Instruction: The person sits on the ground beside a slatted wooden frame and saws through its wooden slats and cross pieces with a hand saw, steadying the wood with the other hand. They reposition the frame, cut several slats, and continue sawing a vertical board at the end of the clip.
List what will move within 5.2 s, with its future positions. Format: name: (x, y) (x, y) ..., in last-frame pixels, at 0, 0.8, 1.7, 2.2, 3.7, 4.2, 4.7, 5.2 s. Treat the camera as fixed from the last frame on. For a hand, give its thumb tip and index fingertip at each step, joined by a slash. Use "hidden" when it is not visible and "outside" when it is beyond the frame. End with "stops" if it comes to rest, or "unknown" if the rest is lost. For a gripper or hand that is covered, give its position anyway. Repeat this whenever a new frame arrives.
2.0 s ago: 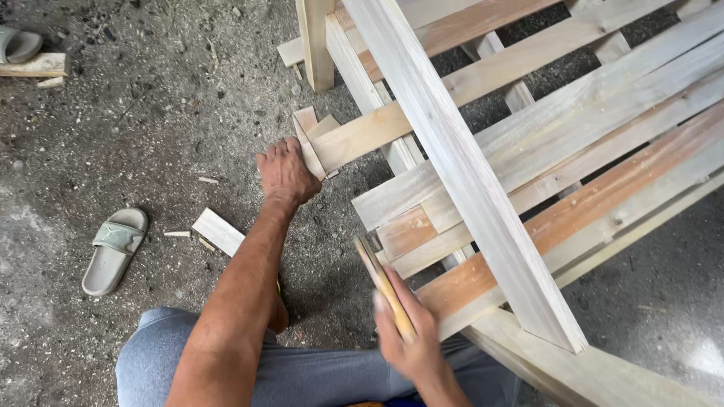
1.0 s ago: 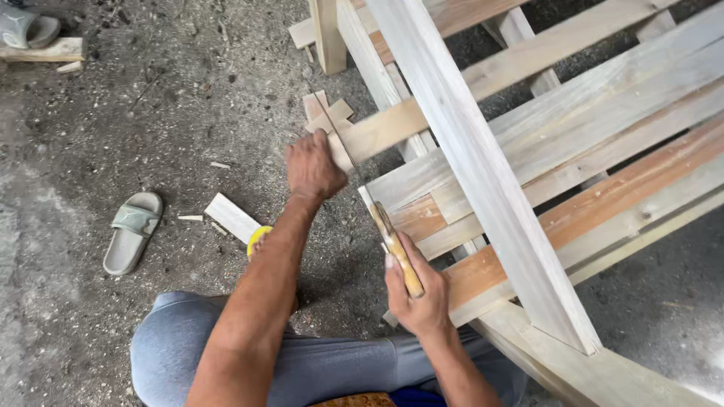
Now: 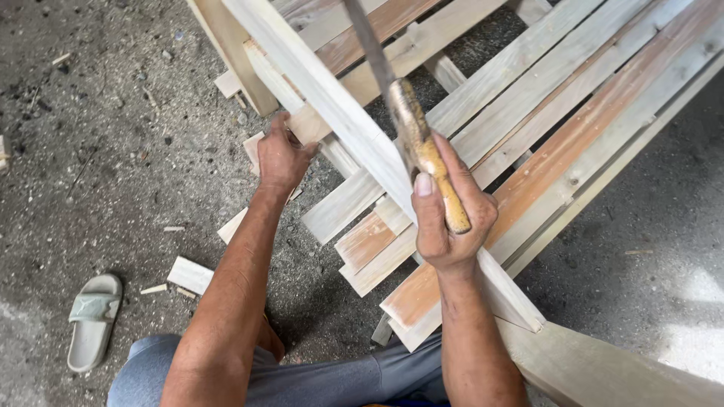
hand saw with yellow wooden handle: (400, 96) (473, 88) (453, 87) (448, 83) (440, 90) (437, 87) (436, 82) (429, 85)
tan wooden slat: (407, 53) (406, 64) (415, 65) (390, 60) (402, 48) (398, 46) (416, 23) (416, 23)
pale whitish wooden slat: (481, 87) (481, 87) (481, 87) (481, 87) (481, 87) (481, 87) (472, 87) (460, 85)
left hand: (318, 144)/(287, 113) (341, 143)/(304, 124) (357, 145)/(335, 141) (338, 128)/(325, 112) (354, 128)/(320, 114) (352, 127)/(314, 113) (339, 170)/(336, 195) (324, 166)/(323, 190)
right hand: (425, 178)/(437, 135) (465, 179)/(493, 141) (453, 178)/(482, 140) (449, 173)/(477, 139) (450, 174)/(476, 145) (444, 174)/(470, 140) (441, 169)/(470, 133) (432, 179)/(464, 141)

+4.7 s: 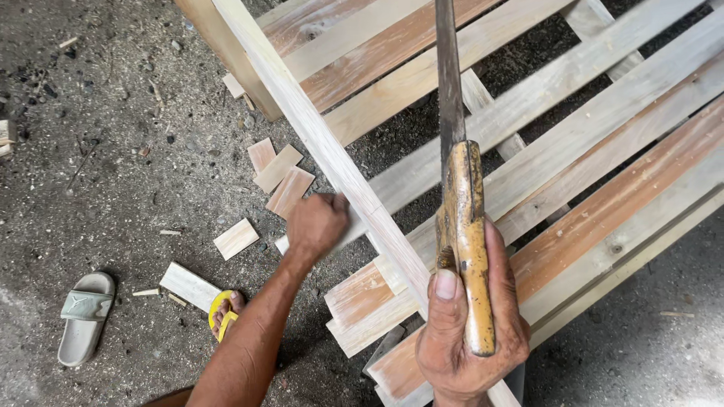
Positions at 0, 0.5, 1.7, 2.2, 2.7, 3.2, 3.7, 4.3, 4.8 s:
hand saw with yellow wooden handle: (459, 153) (451, 152) (414, 191) (445, 188) (401, 203) (414, 207) (425, 185) (294, 267) (280, 272)
pale whitish wooden slat: (509, 111) (505, 105) (511, 69) (478, 74) (491, 81) (486, 81) (480, 84) (414, 171) (414, 169)
left hand: (345, 196)/(339, 223) (330, 188)/(325, 214) (326, 169)/(309, 187) (327, 161)/(321, 186) (320, 171)/(305, 195) (318, 174)/(303, 196) (322, 165)/(317, 176) (267, 213)/(266, 229) (267, 217)/(268, 232)
right hand: (451, 271)/(497, 222) (438, 277)/(488, 229) (429, 300)/(458, 249) (456, 285)/(482, 233) (423, 308)/(454, 257) (427, 304)/(454, 255) (442, 279)/(466, 221) (326, 330)/(330, 293) (312, 326)/(316, 295)

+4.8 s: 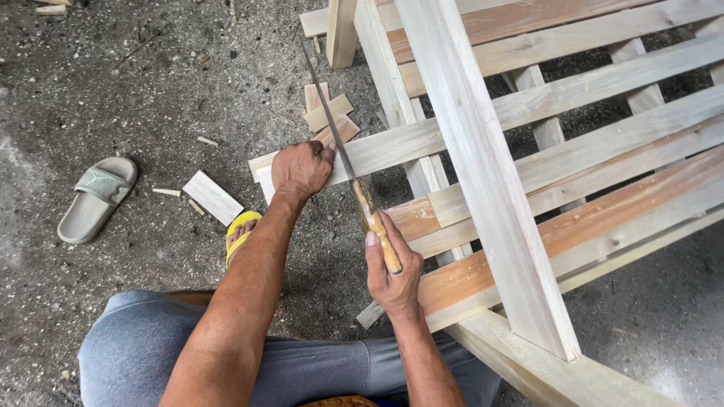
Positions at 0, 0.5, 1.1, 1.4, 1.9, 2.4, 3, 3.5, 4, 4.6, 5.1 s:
hand saw with yellow wooden handle: (355, 183) (350, 168) (367, 214) (346, 160) (370, 212) (380, 235) (346, 140) (355, 186) (371, 223) (384, 243) (375, 233)
pale whitish wooden slat: (532, 104) (541, 109) (538, 102) (530, 111) (525, 84) (520, 81) (540, 89) (542, 94) (550, 97) (551, 103) (546, 110)
right hand: (373, 236)/(379, 213) (365, 231)/(372, 208) (381, 266)/(389, 239) (362, 222)/(365, 198) (383, 262)/(390, 233) (391, 275)/(402, 245) (361, 213)/(366, 193) (370, 254)/(381, 230) (381, 281)/(395, 252) (392, 300)/(404, 271) (381, 288)/(394, 259)

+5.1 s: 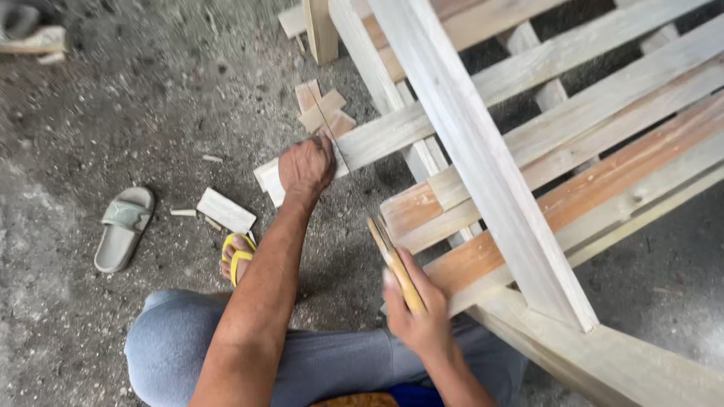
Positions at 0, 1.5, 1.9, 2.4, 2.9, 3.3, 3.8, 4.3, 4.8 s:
hand saw with yellow wooden handle: (373, 224) (545, 126) (559, 122) (559, 120) (568, 111) (566, 106) (567, 105) stops
pale whitish wooden slat: (520, 71) (599, 37) (607, 14) outside outside outside stops
pale grey wooden slat: (560, 127) (560, 127) (560, 127) (560, 127) (560, 127) (629, 75) (635, 67) stops
small white wood offcut: (274, 189) (297, 172) stops
left hand: (324, 133)/(322, 159) (399, 151)/(366, 118) (435, 123)/(418, 104) (456, 111)/(429, 66) (446, 106)/(429, 64) (458, 215)/(415, 179) (443, 124)/(412, 106) (460, 86)/(477, 47) (447, 85)/(451, 49)
right hand: (386, 277)/(396, 246) (548, 215)/(576, 171) (566, 204)/(586, 162) (576, 196)/(579, 163) (572, 183)/(590, 143) (565, 177)/(574, 147) (566, 174)/(576, 143) (566, 173)/(571, 153) (563, 172)/(580, 138)

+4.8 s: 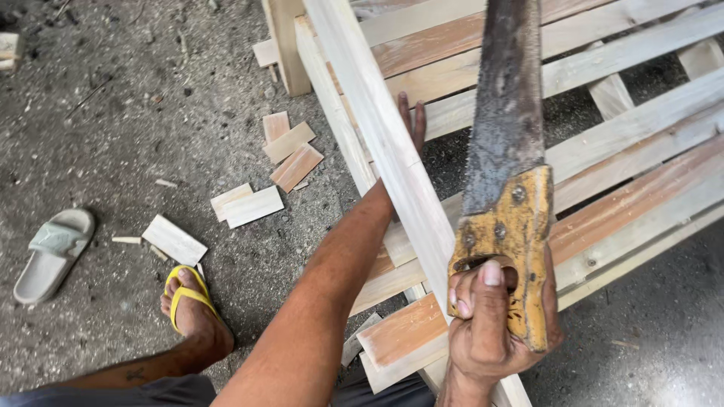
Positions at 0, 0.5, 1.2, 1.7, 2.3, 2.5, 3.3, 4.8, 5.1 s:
hand saw with yellow wooden handle: (507, 190) (500, 192) (502, 196) (505, 191) (507, 195) (500, 188) (497, 182) (490, 182) (494, 177)
pale whitish wooden slat: (566, 74) (560, 82) (558, 87) (556, 69) (558, 60) (556, 59) (540, 88) stops
pale grey wooden slat: (583, 150) (583, 150) (583, 150) (583, 150) (583, 150) (583, 150) (576, 157) (556, 125) (556, 117)
left hand: (413, 132)/(418, 99) (410, 140)/(410, 108) (416, 141)/(406, 106) (414, 123)/(425, 87) (433, 143)/(401, 83) (438, 140)/(411, 87) (410, 245)/(370, 218) (369, 233)/(325, 206) (374, 214)/(331, 189)
right hand: (497, 264)/(517, 228) (487, 272)/(529, 233) (481, 280)/(522, 236) (488, 273)/(520, 233) (485, 269)/(506, 240) (476, 257)/(495, 225) (487, 259)/(519, 223) (480, 263)/(518, 222) (491, 257)/(515, 218)

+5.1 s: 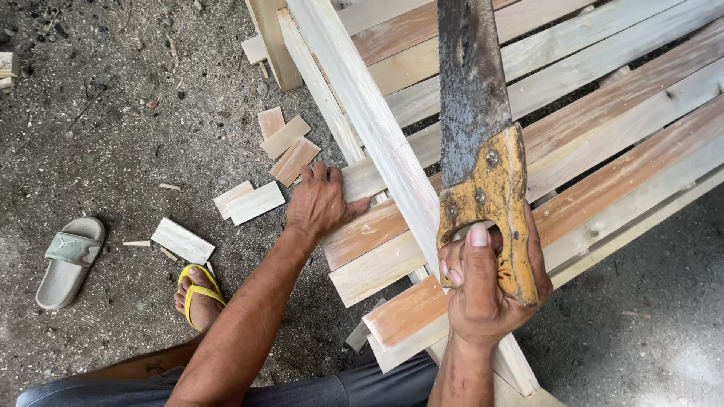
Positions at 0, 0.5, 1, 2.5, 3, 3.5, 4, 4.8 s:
hand saw with yellow wooden handle: (481, 153) (479, 157) (479, 157) (454, 146) (453, 148) (452, 146) (452, 149) (445, 153)
pale grey wooden slat: (543, 87) (540, 97) (536, 100) (549, 120) (556, 134) (552, 141) (541, 140) (531, 118)
left hand: (373, 201)/(329, 181) (363, 222)/(319, 199) (377, 218)/(332, 199) (362, 195)/(330, 153) (346, 207)/(313, 172) (359, 209)/(322, 173) (362, 210)/(328, 171) (367, 125)/(364, 111)
right hand: (483, 232)/(505, 191) (478, 237)/(501, 194) (476, 237)/(508, 194) (492, 218)/(482, 176) (481, 227)/(475, 183) (474, 231)/(471, 185) (475, 234)/(476, 185) (469, 246)/(476, 197)

